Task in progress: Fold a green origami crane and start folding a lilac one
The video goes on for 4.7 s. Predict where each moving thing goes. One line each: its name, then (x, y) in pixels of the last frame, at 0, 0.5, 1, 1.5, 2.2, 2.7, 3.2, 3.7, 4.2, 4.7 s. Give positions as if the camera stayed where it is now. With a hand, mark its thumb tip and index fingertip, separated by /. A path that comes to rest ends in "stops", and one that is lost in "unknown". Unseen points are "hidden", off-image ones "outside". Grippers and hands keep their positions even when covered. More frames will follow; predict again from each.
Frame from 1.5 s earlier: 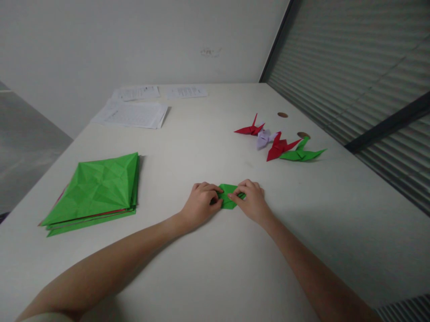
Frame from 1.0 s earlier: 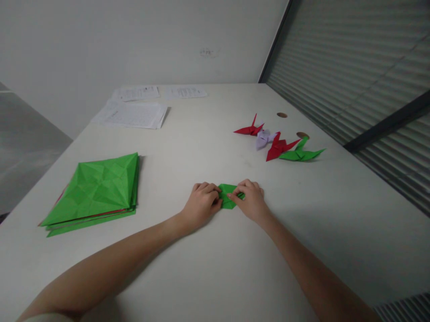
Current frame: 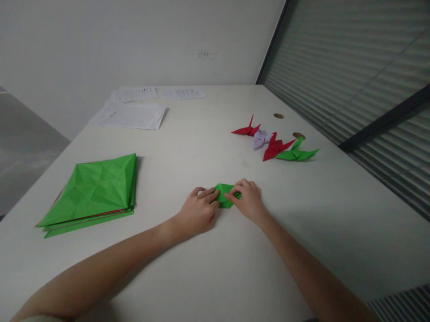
left hand: (213, 210)/(216, 209) (211, 209)/(223, 201) (213, 212)/(221, 205) (216, 212)/(222, 206) (218, 212)/(220, 209) (216, 210)/(224, 201) (219, 211)/(221, 207) stops
right hand: (225, 192)/(229, 196) (225, 191)/(230, 196) (224, 192)/(230, 196) (224, 192)/(230, 196) (224, 191)/(230, 196) (224, 192)/(230, 196) (225, 192)/(231, 196) (227, 191)/(236, 196) (237, 190)/(245, 190) (225, 194)/(234, 185)

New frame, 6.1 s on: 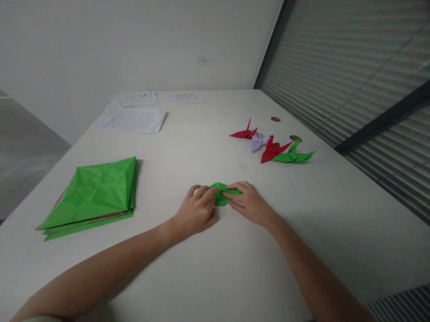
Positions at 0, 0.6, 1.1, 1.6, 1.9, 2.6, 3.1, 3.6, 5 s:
left hand: (215, 210)/(217, 203) (220, 208)/(220, 195) (217, 205)/(217, 202) (216, 210)/(221, 204) (216, 209)/(220, 205) (218, 208)/(219, 208) (217, 205)/(215, 206) (218, 210)/(224, 207) (218, 210)/(215, 214)
right hand: (229, 201)/(222, 197) (231, 202)/(219, 197) (222, 207)/(217, 200) (223, 205)/(221, 204) (223, 206)/(221, 204) (222, 202)/(222, 205) (218, 209)/(216, 203) (225, 204)/(224, 205) (228, 198)/(232, 200)

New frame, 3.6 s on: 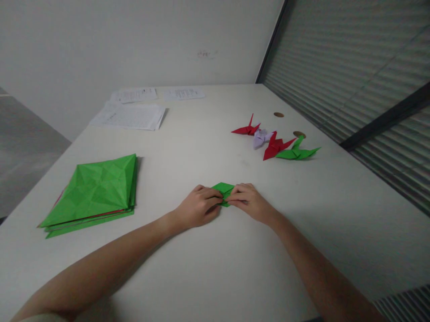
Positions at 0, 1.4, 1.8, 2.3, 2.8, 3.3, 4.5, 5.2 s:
left hand: (220, 208)/(226, 205) (220, 208)/(217, 211) (219, 208)/(215, 213) (219, 208)/(215, 212) (220, 208)/(227, 199) (221, 210)/(224, 208) (220, 211)/(227, 205) (221, 210)/(227, 205)
right hand: (227, 201)/(226, 203) (230, 195)/(234, 197) (230, 191)/(235, 196) (230, 192)/(235, 196) (230, 193)/(235, 196) (229, 193)/(235, 196) (238, 191)/(248, 192) (238, 203)/(223, 203)

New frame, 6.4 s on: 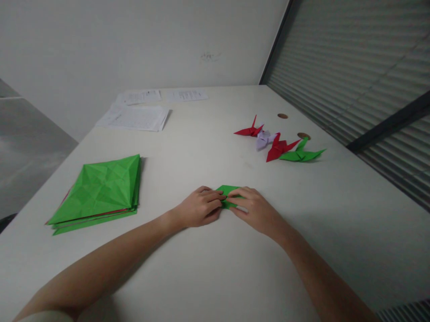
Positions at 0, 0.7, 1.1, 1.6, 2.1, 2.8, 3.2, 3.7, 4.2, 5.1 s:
left hand: (221, 211)/(222, 210) (223, 208)/(223, 206) (220, 203)/(209, 176) (229, 200)/(229, 194) (224, 193)/(222, 187) (218, 193)/(219, 189) (223, 207)/(221, 205) (223, 207)/(219, 206) (222, 201)/(218, 203) (220, 197)/(215, 199)
right hand: (231, 206)/(225, 203) (228, 208)/(223, 202) (240, 192)/(236, 193) (230, 195)/(232, 195) (228, 198)/(230, 204) (228, 212)/(220, 201) (228, 209)/(223, 205) (226, 203)/(226, 204) (226, 198)/(227, 202) (228, 193)/(229, 198)

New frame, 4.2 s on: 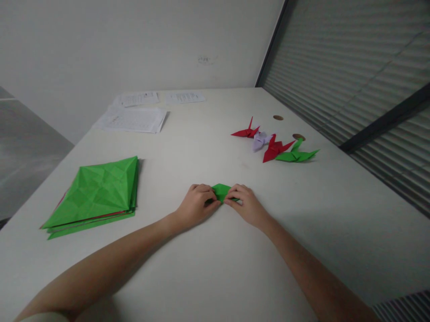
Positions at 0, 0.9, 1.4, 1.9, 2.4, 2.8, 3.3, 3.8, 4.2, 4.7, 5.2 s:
left hand: (220, 202)/(216, 204) (217, 198)/(213, 199) (217, 198)/(211, 199) (217, 197)/(210, 199) (217, 198)/(210, 199) (216, 198)/(208, 199) (216, 198)/(209, 198) (220, 212)/(218, 208) stops
right hand: (224, 199)/(224, 202) (226, 194)/(227, 199) (226, 194)/(228, 199) (225, 194)/(229, 199) (225, 195)/(228, 198) (225, 195)/(229, 198) (226, 195)/(228, 198) (225, 195)/(228, 198) (225, 195)/(228, 199) (224, 195)/(228, 198) (226, 195)/(233, 198)

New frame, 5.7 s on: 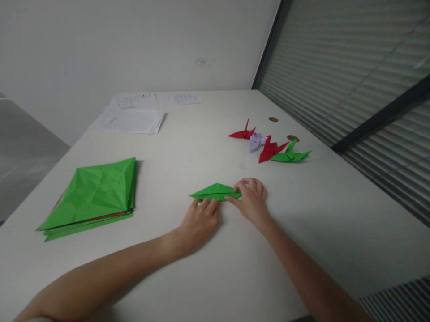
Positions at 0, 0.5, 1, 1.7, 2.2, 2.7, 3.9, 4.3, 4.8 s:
left hand: (214, 213)/(217, 207) (216, 214)/(216, 211) (215, 214)/(214, 212) (225, 216)/(221, 197) (219, 208)/(222, 200) (216, 205)/(216, 205) (219, 204)/(220, 203) (220, 209)/(220, 209) (217, 206)/(218, 208)
right hand: (227, 194)/(235, 193) (221, 198)/(226, 187) (229, 198)/(231, 181) (229, 202)/(222, 201) (223, 208)/(218, 205) (222, 204)/(220, 203) (222, 201)/(220, 201) (224, 200)/(225, 203) (226, 196)/(228, 198)

